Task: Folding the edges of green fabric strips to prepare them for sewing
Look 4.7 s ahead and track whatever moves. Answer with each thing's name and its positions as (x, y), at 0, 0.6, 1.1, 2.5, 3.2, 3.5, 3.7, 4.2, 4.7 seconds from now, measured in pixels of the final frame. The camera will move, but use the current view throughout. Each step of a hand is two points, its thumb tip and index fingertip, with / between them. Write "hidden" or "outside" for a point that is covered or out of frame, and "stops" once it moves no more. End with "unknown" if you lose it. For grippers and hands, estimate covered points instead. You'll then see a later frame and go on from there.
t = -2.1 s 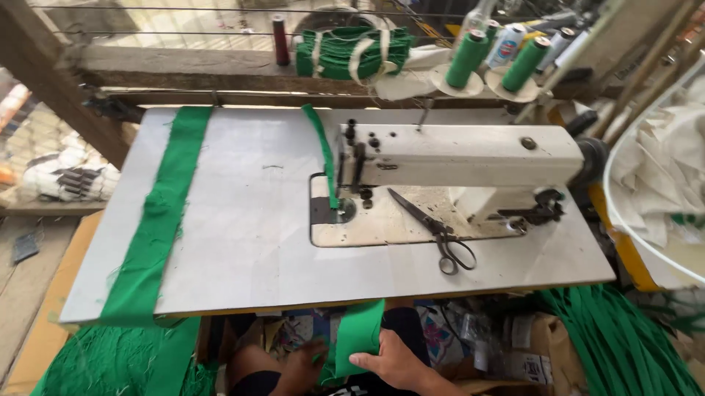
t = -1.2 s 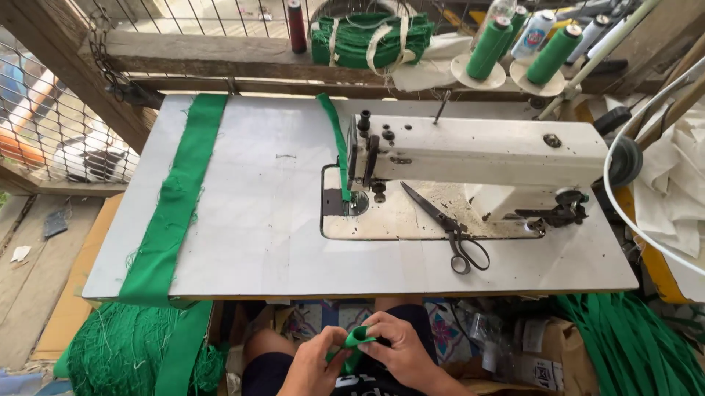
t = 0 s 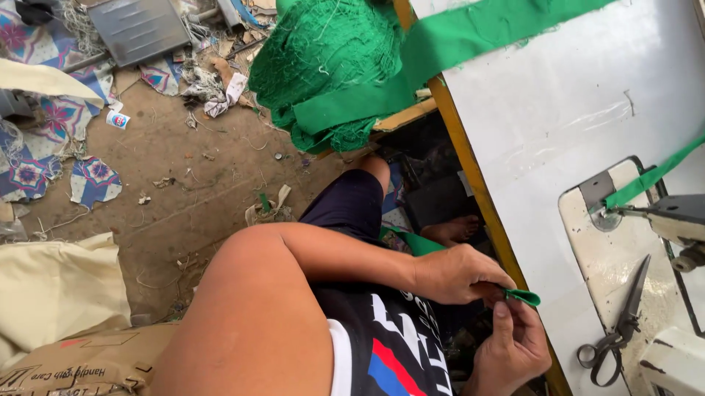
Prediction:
green fabric strip: (518, 296) (523, 304) (536, 287) (580, 325) (633, 355) (642, 356) (649, 355) (655, 349) (671, 324)
left hand: (495, 294)/(515, 290) (509, 310)/(528, 301) (529, 291)/(554, 293) (569, 324)/(592, 323) (630, 353)/(646, 357) (639, 338)/(658, 344) (658, 334)/(659, 340) (685, 334)/(685, 331) (694, 320)/(678, 321)
right hand: (502, 299)/(509, 300) (521, 302)/(531, 299) (537, 294)/(550, 287) (583, 326)/(600, 323) (635, 356)/(639, 352) (650, 366)/(641, 359) (661, 369)/(645, 362) (678, 351)/(662, 360) (673, 327)/(646, 336)

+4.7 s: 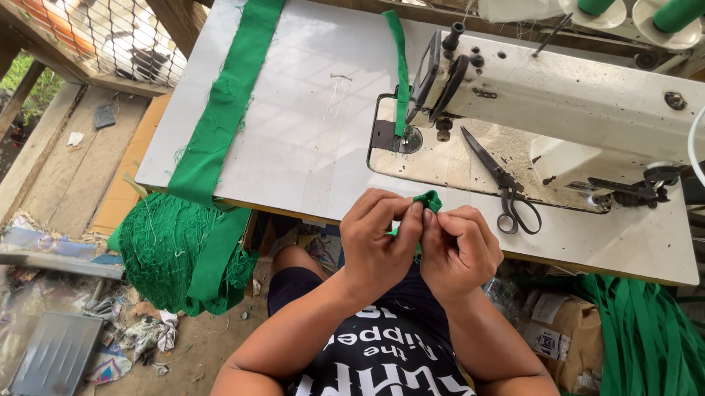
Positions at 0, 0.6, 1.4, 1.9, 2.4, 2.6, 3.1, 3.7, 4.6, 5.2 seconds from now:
green fabric strip: (425, 207) (414, 202) (394, 231) (386, 256) (378, 255) (392, 255) (386, 247) (380, 239) stops
left hand: (417, 199)/(418, 205) (408, 202)/(415, 203) (402, 234)/(398, 195) (399, 210)/(399, 207) (385, 205)/(387, 206) (393, 216)/(396, 211) (377, 199)/(381, 197) (380, 197)/(382, 193) (373, 204)/(366, 173) (376, 200)/(375, 181)
right hand: (434, 203)/(436, 221) (414, 196)/(417, 209) (410, 220)/(409, 219) (402, 230)/(414, 216) (382, 246)/(389, 253) (408, 229)/(406, 218) (388, 214)/(392, 221) (384, 221)/(392, 218) (382, 234)/(387, 223) (380, 231)/(384, 222)

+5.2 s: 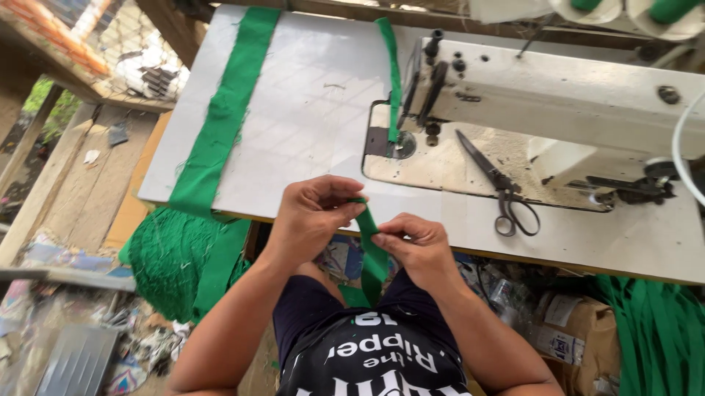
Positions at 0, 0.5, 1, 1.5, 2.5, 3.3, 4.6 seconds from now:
green fabric strip: (371, 251) (381, 234) (386, 245) (386, 227) (388, 221) (388, 208) (384, 220)
left hand: (364, 208)/(363, 189) (391, 196)/(397, 179) (404, 209)/(409, 194) (391, 166)/(392, 163) (395, 160)/(394, 147) (393, 154)/(394, 142) (389, 153)/(390, 139)
right hand: (371, 238)/(375, 229) (394, 235)/(385, 230) (395, 247)/(390, 251) (394, 190)/(393, 189) (395, 181)/(388, 176) (395, 180)/(389, 176) (381, 271)/(388, 266)

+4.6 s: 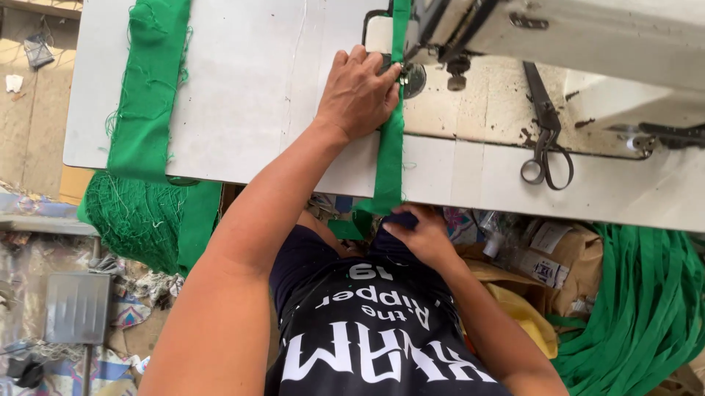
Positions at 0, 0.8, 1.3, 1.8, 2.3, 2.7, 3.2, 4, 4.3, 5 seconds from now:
green fabric strip: (389, 171) (386, 198) (388, 186) (381, 181) (379, 166) (394, 191) (401, 188) (400, 218) (399, 213) (399, 234)
left hand: (398, 85)/(399, 64) (380, 242)/(377, 214) (386, 236)/(382, 212) (363, 255)/(354, 225) (362, 214)/(358, 208) (378, 273)/(366, 257) (381, 275)/(374, 253) (389, 280)/(391, 274) (377, 269)/(378, 265) (382, 289)/(381, 286)
right hand: (386, 227)/(392, 219) (377, 284)/(369, 267) (394, 234)/(386, 240) (369, 256)/(369, 250) (371, 213)/(374, 217) (398, 261)/(394, 257) (392, 257)/(387, 246) (409, 264)/(402, 257) (397, 266)/(399, 266) (398, 292)/(404, 296)

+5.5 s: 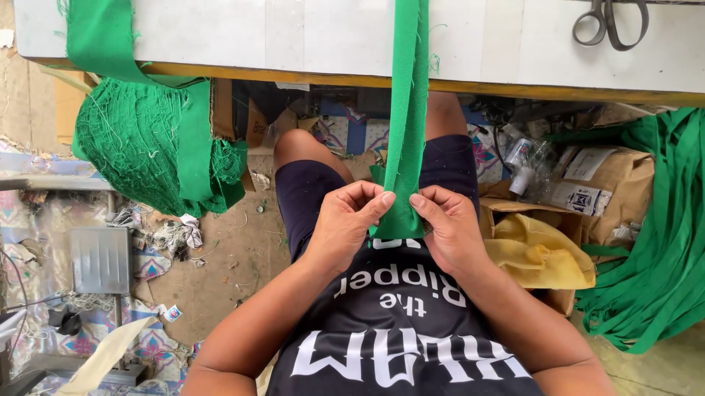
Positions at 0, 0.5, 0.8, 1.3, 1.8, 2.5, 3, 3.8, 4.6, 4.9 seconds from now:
green fabric strip: (407, 126) (406, 126) (405, 126) (403, 111) (404, 107) (392, 109) (404, 94) (402, 105) (410, 51) (418, 96)
left hand: (393, 196)/(388, 200) (387, 200)/(385, 208) (390, 204)/(384, 210) (394, 204)/(394, 205) (397, 205)/(397, 202) (383, 209)/(383, 201) (382, 189)/(391, 178) (403, 76)/(393, 90) (408, 79)/(398, 91) (407, 84)/(411, 91)
right hand: (413, 198)/(412, 205) (410, 205)/(416, 209) (408, 206)/(416, 209) (404, 207)/(403, 204) (406, 208)/(397, 201) (400, 203)/(387, 196) (393, 199)/(389, 193) (393, 199)/(389, 196) (412, 179)/(416, 182) (419, 190)/(423, 196)

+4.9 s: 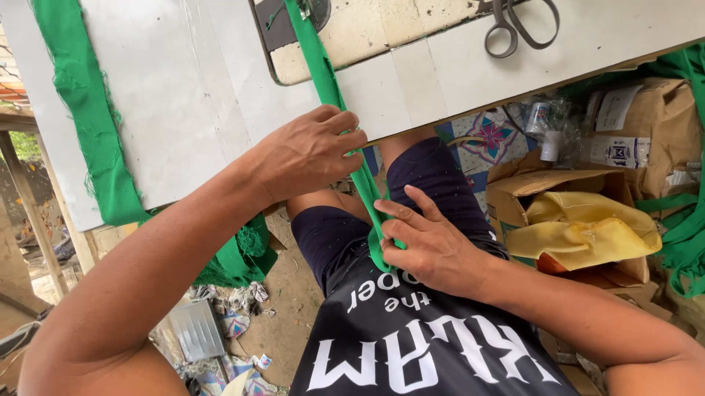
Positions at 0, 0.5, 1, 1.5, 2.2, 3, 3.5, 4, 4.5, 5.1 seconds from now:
green fabric strip: (357, 163) (342, 136) (351, 150) (351, 149) (343, 118) (337, 117) (335, 110) (342, 146) (335, 133) (336, 134)
left hand: (347, 153)/(350, 159) (355, 178)/(364, 183) (369, 200)/(375, 182) (353, 182)/(354, 157) (366, 161)/(353, 177) (363, 175)/(355, 175) (367, 176)/(359, 181) (337, 99)/(349, 98) (319, 89)/(313, 91) (309, 82)/(324, 91)
right hand: (384, 245)/(391, 248) (379, 252)/(380, 248) (381, 245)/(381, 247) (381, 249)/(388, 250) (384, 243)/(394, 248) (387, 249)/(386, 244) (385, 250)/(383, 245) (371, 237)/(368, 234) (360, 233)/(365, 237) (370, 239)/(382, 244)

